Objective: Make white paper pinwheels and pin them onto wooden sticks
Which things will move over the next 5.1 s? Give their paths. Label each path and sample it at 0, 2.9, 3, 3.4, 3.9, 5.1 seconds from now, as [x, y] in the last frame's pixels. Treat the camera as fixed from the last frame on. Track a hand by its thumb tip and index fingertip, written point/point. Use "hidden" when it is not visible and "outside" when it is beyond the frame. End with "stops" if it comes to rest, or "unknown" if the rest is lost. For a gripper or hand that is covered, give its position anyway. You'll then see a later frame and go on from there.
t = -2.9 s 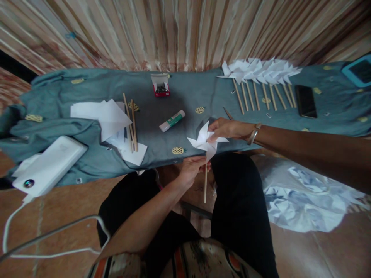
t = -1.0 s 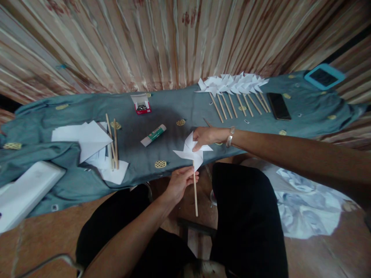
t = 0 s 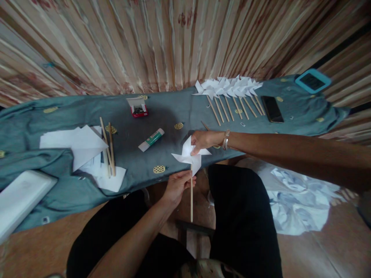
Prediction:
white paper pinwheel on wooden stick: [191, 155] [191, 155] [191, 154] [193, 151] [193, 144] [179, 118]
left hand: [196, 171]/[195, 173] [196, 172]/[196, 174] [196, 171]/[195, 173] [197, 170]/[197, 171] [196, 163]/[195, 165] [183, 141]/[181, 141]
right hand: [192, 157]/[193, 153] [191, 157]/[192, 153] [191, 156]/[193, 152] [190, 149]/[194, 151] [199, 134]/[195, 138] [177, 164]/[181, 167]

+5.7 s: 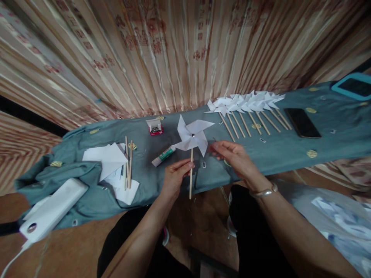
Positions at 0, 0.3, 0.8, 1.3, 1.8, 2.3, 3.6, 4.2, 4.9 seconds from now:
white paper pinwheel on wooden stick: [193, 135] [197, 136] [196, 136] [201, 137] [195, 135] [194, 135] [197, 135] stops
right hand: [212, 145]/[211, 151] [205, 146]/[210, 151] [199, 152]/[202, 158] [216, 135]/[217, 137] [210, 141]/[211, 144] [202, 149]/[204, 152] [212, 140]/[212, 140] [204, 147]/[204, 149] [218, 134]/[218, 134]

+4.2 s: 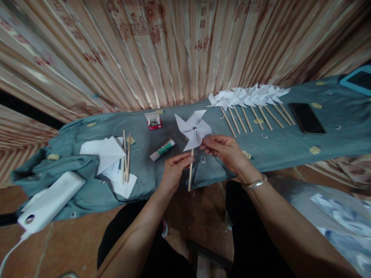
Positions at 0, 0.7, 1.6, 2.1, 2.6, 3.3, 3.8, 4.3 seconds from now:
white paper pinwheel on wooden stick: [194, 129] [196, 130] [197, 129] [196, 129] [197, 130] [194, 126] [201, 125] [206, 125]
left hand: [195, 158]/[192, 155] [195, 160]/[193, 156] [197, 159]/[194, 156] [198, 158]/[195, 156] [198, 159]/[195, 155] [199, 156]/[196, 152] [205, 155]/[200, 153] [209, 155]/[205, 153]
right hand: [203, 141]/[202, 143] [218, 128]/[218, 128] [208, 138]/[209, 139] [205, 139]/[207, 142] [200, 142]/[201, 148] [200, 149]/[203, 156] [228, 129]/[228, 132] [227, 128]/[226, 127]

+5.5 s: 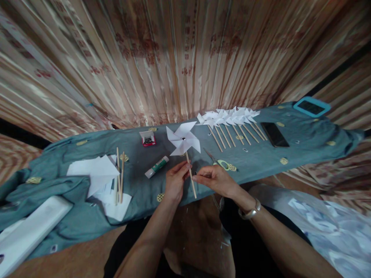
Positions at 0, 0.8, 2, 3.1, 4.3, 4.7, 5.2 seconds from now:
white paper pinwheel on wooden stick: [184, 138] [196, 144] [192, 141] [205, 120] [213, 120] stops
left hand: [193, 164]/[190, 162] [201, 169]/[198, 167] [197, 166]/[195, 165] [190, 166]/[186, 161] [189, 171]/[187, 167] [187, 173]/[186, 169] unknown
right hand: [193, 178]/[199, 184] [205, 146]/[207, 148] [195, 157]/[199, 160] [209, 156]/[211, 160] [221, 140]/[224, 139] [221, 138]/[227, 137] [161, 213]/[155, 215]

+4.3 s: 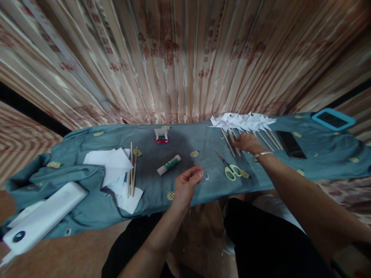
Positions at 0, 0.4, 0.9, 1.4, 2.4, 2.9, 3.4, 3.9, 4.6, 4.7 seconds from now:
white paper square: [117, 165] [117, 165] [117, 165] [117, 165] [188, 151] [203, 179] [208, 177] stops
right hand: [234, 144]/[237, 143] [235, 142]/[241, 142] [181, 210]/[173, 211] [124, 193]/[132, 194] [206, 167]/[202, 162] [220, 187]/[213, 183] [216, 182]/[214, 182] [212, 172]/[212, 174] stops

